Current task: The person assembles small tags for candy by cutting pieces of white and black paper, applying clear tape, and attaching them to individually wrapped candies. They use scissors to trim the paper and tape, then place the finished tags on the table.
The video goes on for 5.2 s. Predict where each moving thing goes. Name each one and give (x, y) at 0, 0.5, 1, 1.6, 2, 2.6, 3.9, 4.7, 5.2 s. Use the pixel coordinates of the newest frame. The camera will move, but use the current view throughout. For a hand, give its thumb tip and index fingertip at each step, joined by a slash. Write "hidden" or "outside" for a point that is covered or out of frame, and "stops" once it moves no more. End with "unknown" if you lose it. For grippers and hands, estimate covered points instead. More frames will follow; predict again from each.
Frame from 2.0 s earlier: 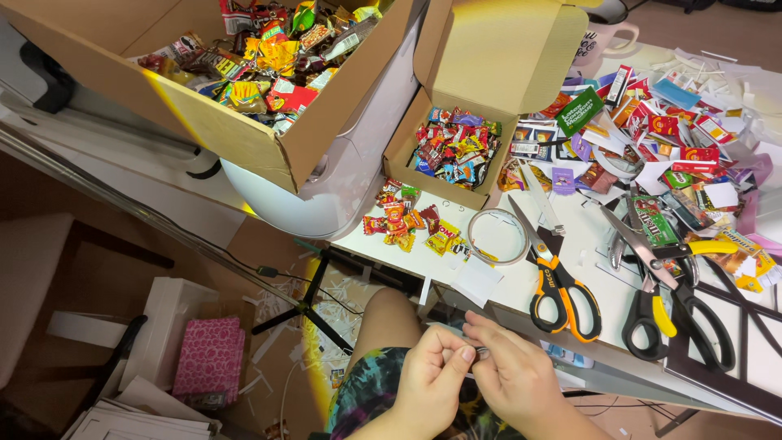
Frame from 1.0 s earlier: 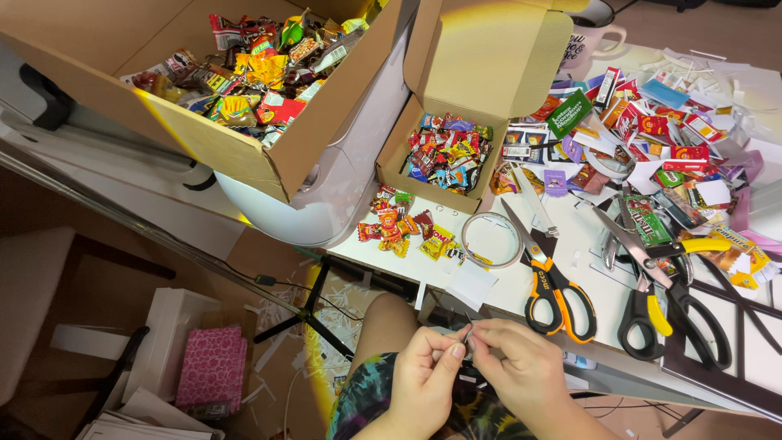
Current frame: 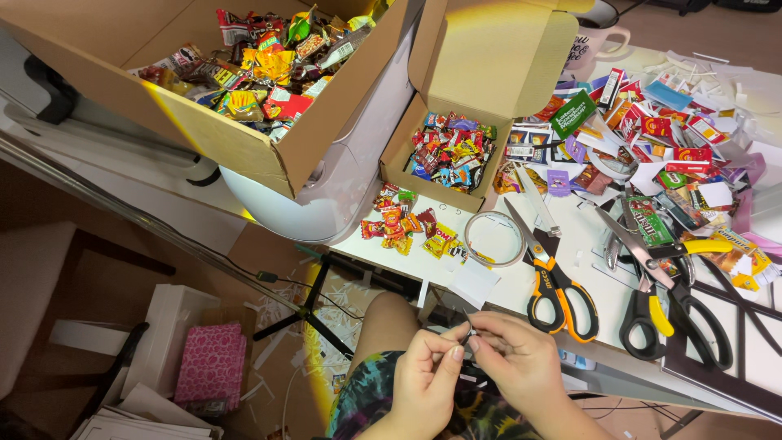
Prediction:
left hand: (459, 350)/(457, 354) (460, 359)/(461, 356) (463, 360)/(463, 355) (447, 345)/(446, 345) (450, 344)/(447, 346) (447, 336)/(447, 344) (455, 355)/(452, 358) (455, 362)/(453, 361) (449, 362)/(447, 362)
right hand: (473, 341)/(471, 321) (475, 337)/(471, 333) (476, 334)/(471, 330) (487, 321)/(476, 329) (476, 328)/(474, 327) (503, 317)/(500, 321) (479, 338)/(476, 335) stops

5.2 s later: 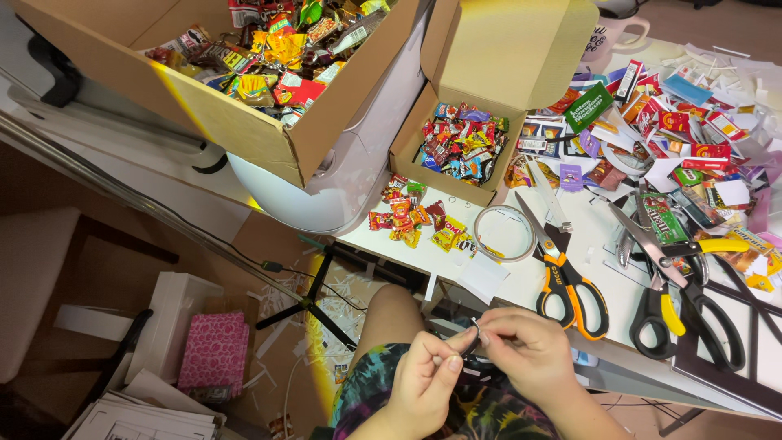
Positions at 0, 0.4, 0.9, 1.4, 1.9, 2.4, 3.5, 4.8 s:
small black paper piece: (472, 343) (472, 343) (464, 336) (461, 340) (462, 341) (462, 347) (461, 339) (420, 288)
left hand: (457, 359)/(454, 359) (463, 363)/(460, 359) (442, 340)/(441, 347) (438, 336)/(441, 344) (436, 335)/(440, 341) (438, 341)/(443, 349) (437, 336)/(439, 345) (399, 299)/(406, 302)
right hand: (483, 334)/(481, 336) (482, 331)/(480, 331) (519, 311)/(513, 313) (479, 331)/(477, 328) (488, 329)/(482, 329) (485, 336)/(481, 336) (481, 331)/(477, 328) (436, 375)/(427, 371)

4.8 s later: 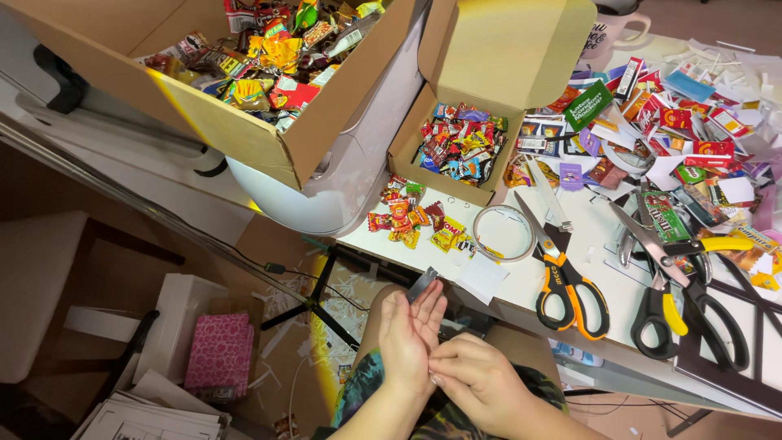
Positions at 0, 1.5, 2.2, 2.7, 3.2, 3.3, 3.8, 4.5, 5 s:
small black paper piece: (420, 286) (461, 309) (461, 309) (466, 322) (469, 336) (474, 339) (474, 333) stops
left hand: (399, 297)/(406, 300) (445, 336)/(443, 329) (444, 320)/(441, 311) (458, 332)/(453, 324) (459, 325)/(460, 337) (468, 338)/(472, 337) (470, 339)/(469, 337) (472, 344)/(467, 323) (474, 347)/(471, 327)
right hand: (435, 372)/(426, 368) (492, 324)/(496, 345) (478, 338)/(474, 318) (474, 328)/(475, 316) (481, 321)/(491, 348) (480, 325)/(492, 348) (481, 336)/(478, 326) (478, 341)/(479, 330) (481, 333)/(479, 336)

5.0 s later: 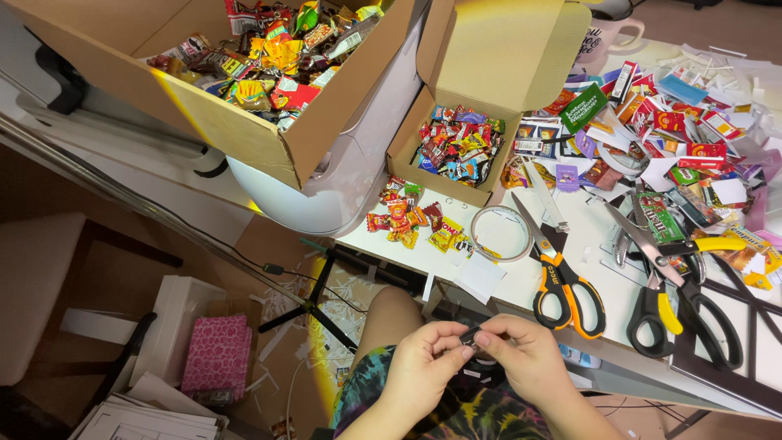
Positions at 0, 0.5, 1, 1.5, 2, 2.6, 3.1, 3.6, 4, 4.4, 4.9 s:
small black paper piece: (469, 336) (473, 339) (481, 355) (476, 327) (465, 287) (461, 297) (447, 288) (450, 291) (465, 314) (470, 331) (454, 319)
orange and black scissors: (553, 262) (553, 262) (553, 262) (562, 261) (561, 256) (570, 266) (521, 360) (512, 390) (528, 408) (516, 427) (539, 406)
left hand: (470, 351)/(467, 331) (471, 351)/(470, 336) (478, 358)/(481, 349) (464, 330)/(466, 322) (460, 295)/(459, 285) (457, 305)/(455, 295) (440, 293)/(442, 283) (442, 294)/(447, 284) (458, 317)/(460, 309) (462, 332)/(465, 325) (448, 323)/(448, 314)
right hand: (478, 337)/(475, 341) (479, 342)/(482, 342) (485, 346)/(490, 357) (570, 295)/(570, 275) (589, 293)/(569, 267) (588, 311)/(595, 266) (515, 405)/(493, 341) (536, 427)/(473, 368) outside/(489, 391) outside/(482, 409) outside/(514, 361)

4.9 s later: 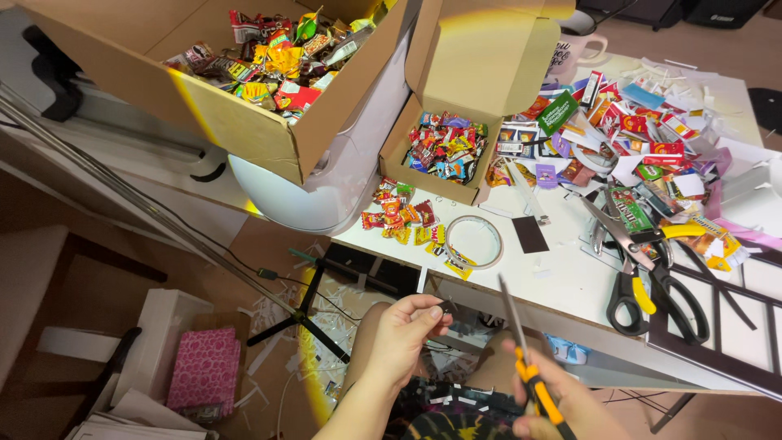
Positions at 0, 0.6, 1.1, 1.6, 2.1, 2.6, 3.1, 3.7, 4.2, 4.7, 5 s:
small black paper piece: (446, 307) (454, 298) (444, 298) (472, 275) (483, 272) (472, 242) (463, 240) stops
orange and black scissors: (527, 367) (578, 250) (578, 224) stops
roll of tape: (473, 242) (473, 242) (473, 242) (477, 226) (543, 213) (584, 222) (579, 215) (568, 224) stops
small white paper with printed front: hidden hidden hidden hidden hidden hidden hidden hidden hidden (509, 166) (518, 199)
left hand: (440, 311)/(439, 303) (449, 301)/(444, 298) (439, 299)/(432, 296) (464, 278)/(463, 274) (474, 271)/(476, 265) (466, 240)/(474, 233) (456, 243)/(455, 234) (432, 220)/(432, 211) (431, 220)/(432, 214) (431, 222)/(431, 214) (425, 219)/(428, 214)
right hand: (515, 428)/(503, 345) (585, 304)/(578, 264) (565, 283)/(569, 246) (485, 273)/(485, 261) (553, 259)/(551, 246) (578, 265)/(578, 251) (568, 233)/(566, 223) (548, 160)/(539, 148) (525, 171)/(516, 163) (517, 174)/(519, 173) (527, 215)/(529, 208)

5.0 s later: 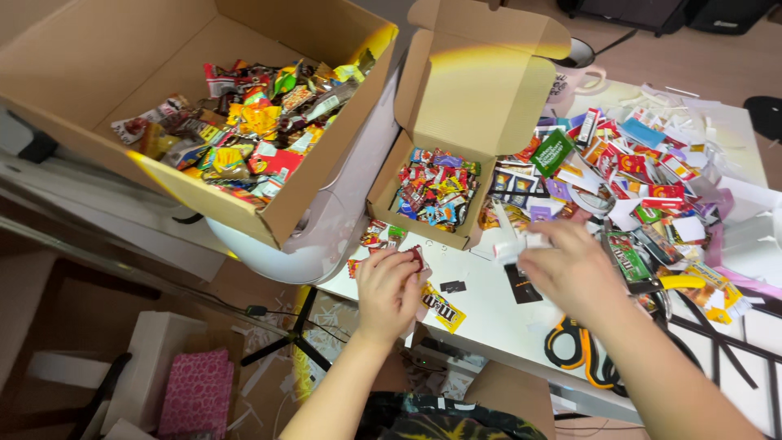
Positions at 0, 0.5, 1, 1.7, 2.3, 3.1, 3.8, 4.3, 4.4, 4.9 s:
roll of tape: (564, 277) (564, 277) (564, 277) (564, 277) (564, 277) (572, 267) (493, 379) (471, 337) (472, 331) (501, 330)
small white paper with printed front: (512, 248) (480, 328) (474, 345) (421, 356) (402, 360) (441, 346) (469, 337) (424, 299) (425, 299) (429, 315)
yellow M&M's wrapper: (442, 308) (442, 308) (442, 308) (442, 308) (425, 305) (454, 313) stops
left hand: (413, 274)/(417, 267) (479, 344)/(475, 325) (475, 348)/(478, 349) (418, 367)/(417, 351) (403, 365)/(401, 356) (436, 356)/(449, 351) (482, 372)/(481, 346) (444, 332)/(435, 307) (439, 329)/(436, 308) (454, 340)/(447, 320)
right hand: (521, 265)/(523, 258) (485, 357)/(491, 352) (478, 372)/(483, 360) (453, 363)/(453, 361) (432, 318)/(433, 311) (571, 295)/(575, 282) (505, 415)/(522, 414) (486, 377)/(507, 346) (493, 371)/(517, 369) (495, 369)/(490, 358)

